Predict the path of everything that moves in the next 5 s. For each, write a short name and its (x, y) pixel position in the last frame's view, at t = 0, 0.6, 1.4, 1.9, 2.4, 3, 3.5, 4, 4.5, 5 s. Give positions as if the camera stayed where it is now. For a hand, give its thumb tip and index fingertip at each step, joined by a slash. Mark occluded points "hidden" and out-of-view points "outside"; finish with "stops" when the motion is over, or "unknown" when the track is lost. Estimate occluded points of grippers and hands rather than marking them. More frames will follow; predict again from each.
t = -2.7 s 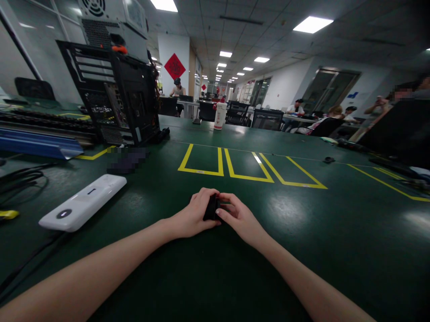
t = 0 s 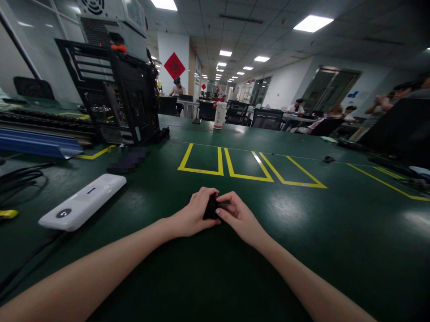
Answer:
right hand: (219, 211)/(217, 202) (219, 211)/(217, 201) (219, 214)/(218, 200) (219, 212)/(218, 198) (219, 211)/(218, 198) (219, 212)/(217, 197) (224, 214)/(226, 198) (216, 211)/(217, 202) stops

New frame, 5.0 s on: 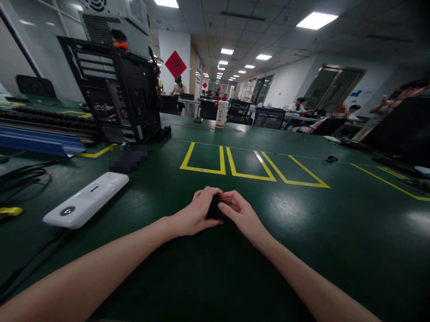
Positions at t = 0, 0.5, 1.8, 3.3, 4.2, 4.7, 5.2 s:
right hand: (220, 205)/(219, 199) (221, 208)/(220, 201) (221, 207)/(220, 202) (221, 211)/(219, 200) (222, 207)/(220, 202) (222, 210)/(221, 203) (221, 216)/(222, 203)

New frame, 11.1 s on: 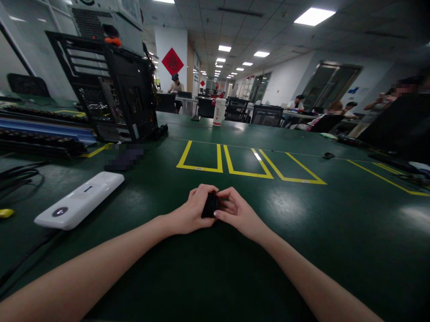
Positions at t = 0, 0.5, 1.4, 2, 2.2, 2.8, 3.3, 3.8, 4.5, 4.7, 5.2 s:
right hand: (217, 214)/(217, 199) (217, 209)/(216, 198) (217, 207)/(218, 199) (216, 207)/(218, 198) (216, 209)/(216, 198) (217, 212)/(217, 199) (217, 209)/(216, 196) stops

